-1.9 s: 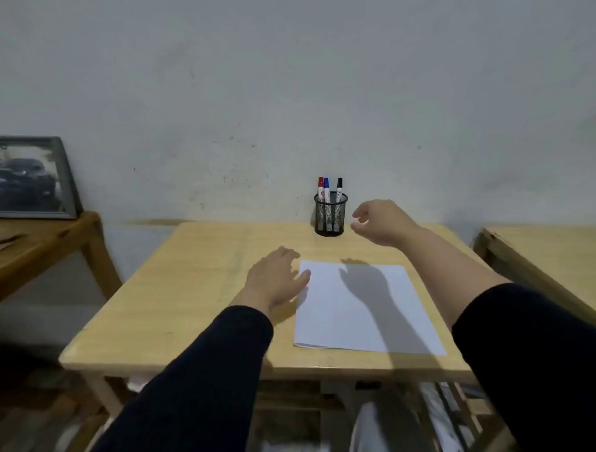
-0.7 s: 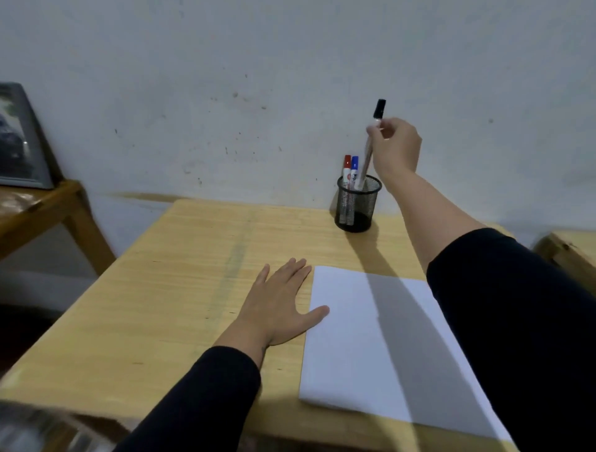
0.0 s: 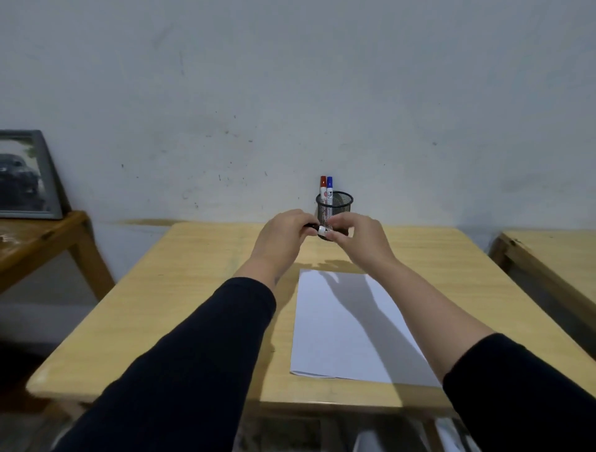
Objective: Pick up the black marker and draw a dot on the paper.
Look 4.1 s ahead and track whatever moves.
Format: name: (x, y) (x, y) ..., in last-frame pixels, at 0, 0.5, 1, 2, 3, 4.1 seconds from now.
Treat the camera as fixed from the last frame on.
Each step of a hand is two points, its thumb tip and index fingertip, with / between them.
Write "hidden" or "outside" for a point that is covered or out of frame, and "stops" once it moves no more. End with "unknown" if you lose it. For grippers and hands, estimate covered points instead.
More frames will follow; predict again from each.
black marker: (328, 232) (348, 230) (354, 244) (327, 247) (353, 227) (333, 220)
black marker cap: (312, 226) (309, 237) (288, 269) (286, 275) (295, 233) (307, 214)
left hand: (313, 227)/(317, 224) (312, 238)/(319, 246) (289, 273)/(294, 272) (304, 282)/(282, 258) (295, 232)/(296, 227) (308, 213)/(312, 211)
right hand: (327, 230)/(327, 222) (331, 224)/(327, 233) (334, 235)/(335, 248) (307, 249)/(308, 267) (330, 227)/(328, 228) (333, 219)/(349, 188)

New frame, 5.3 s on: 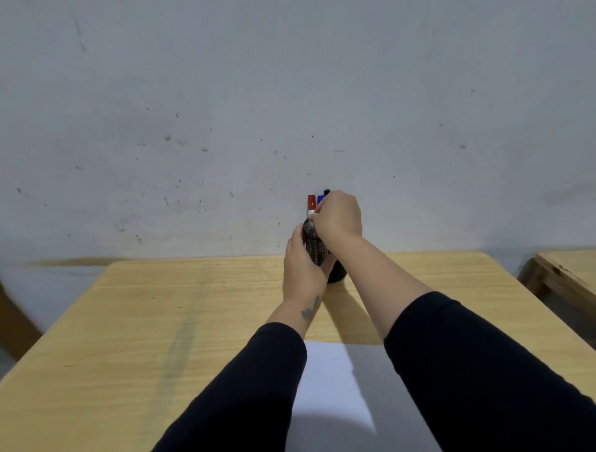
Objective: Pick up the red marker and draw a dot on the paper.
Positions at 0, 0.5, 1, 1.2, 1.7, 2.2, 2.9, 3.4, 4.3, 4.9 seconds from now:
red marker: (312, 218) (312, 199) (341, 256) (321, 284) (365, 311) (374, 291) (341, 310) (330, 310) (349, 300) (385, 290)
red marker cap: (312, 202) (313, 167) (303, 217) (300, 278) (308, 326) (264, 332) (271, 352) (271, 352) (271, 352) (286, 285)
left hand: (334, 253)/(311, 222) (340, 252)/(310, 226) (304, 217)/(313, 192) (305, 284)/(315, 276) (308, 326)/(317, 321) (264, 332)/(268, 321) (287, 349)/(264, 315) (290, 364)/(268, 327) (282, 357)/(271, 309) (291, 289)/(289, 278)
right hand: (317, 214)/(316, 220) (315, 183)/(313, 189) (329, 241)/(316, 234) (332, 295)/(319, 287) (339, 304)/(337, 320) (354, 289)/(347, 299) (316, 304)/(311, 316) (305, 309)/(302, 337) (318, 306)/(307, 314) (335, 284)/(345, 286)

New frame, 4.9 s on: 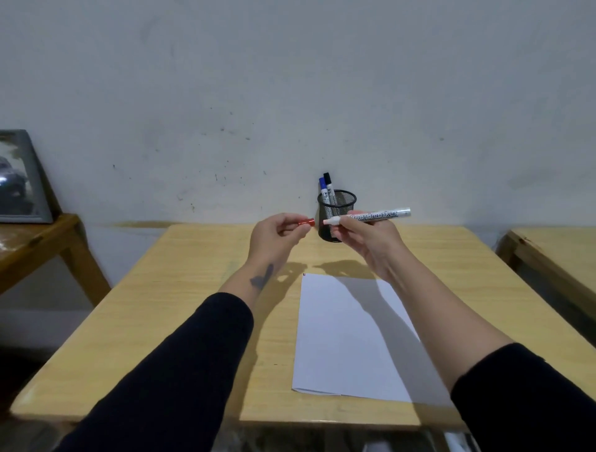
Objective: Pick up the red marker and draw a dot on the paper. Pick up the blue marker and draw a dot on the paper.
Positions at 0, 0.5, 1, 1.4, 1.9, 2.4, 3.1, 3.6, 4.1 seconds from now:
red marker: (367, 216) (373, 220) (339, 214) (352, 168) (341, 191) (336, 201) stops
blue marker: (327, 201) (327, 201) (327, 201) (327, 201) (327, 201) (326, 193) (339, 183) (352, 250) (341, 250)
red marker cap: (306, 222) (325, 225) (307, 210) (343, 155) (340, 176) (330, 181) stops
blue marker cap: (322, 184) (322, 184) (322, 184) (322, 184) (322, 184) (324, 183) (324, 170) (311, 253) (298, 261)
left hand: (309, 226)/(308, 219) (322, 228)/(327, 222) (304, 210)/(311, 206) (324, 205)/(311, 188) (344, 215)/(331, 196) (341, 215)/(329, 197) (319, 172)/(323, 155) (321, 253)/(321, 248) (309, 256)/(310, 255)
right hand: (338, 221)/(344, 220) (342, 223)/(344, 220) (348, 214)/(376, 183) (348, 163)/(348, 164) (346, 189)/(344, 189) (330, 198)/(333, 195) (333, 183)/(333, 181) (338, 242)/(332, 255) (330, 245)/(321, 253)

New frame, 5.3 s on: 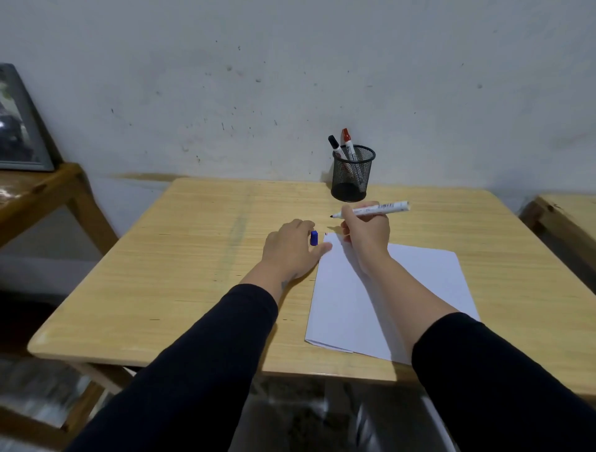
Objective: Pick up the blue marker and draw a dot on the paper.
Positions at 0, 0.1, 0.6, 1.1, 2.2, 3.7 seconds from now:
blue marker: (371, 210) (368, 213) (354, 209) (353, 211) (404, 165) (368, 112)
blue marker cap: (314, 238) (314, 238) (314, 238) (314, 238) (337, 169) (371, 77)
white paper: (389, 298) (392, 296) (397, 289) stops
left hand: (329, 238)/(311, 221) (329, 247)/(309, 221) (328, 248)/(310, 221) (328, 248)/(310, 222) (334, 174)/(333, 165) (354, 159)/(323, 145)
right hand: (346, 209)/(350, 210) (344, 213)/(343, 213) (334, 209)/(330, 224) (334, 213)/(330, 227) (371, 168)/(376, 160) (368, 93)/(371, 90)

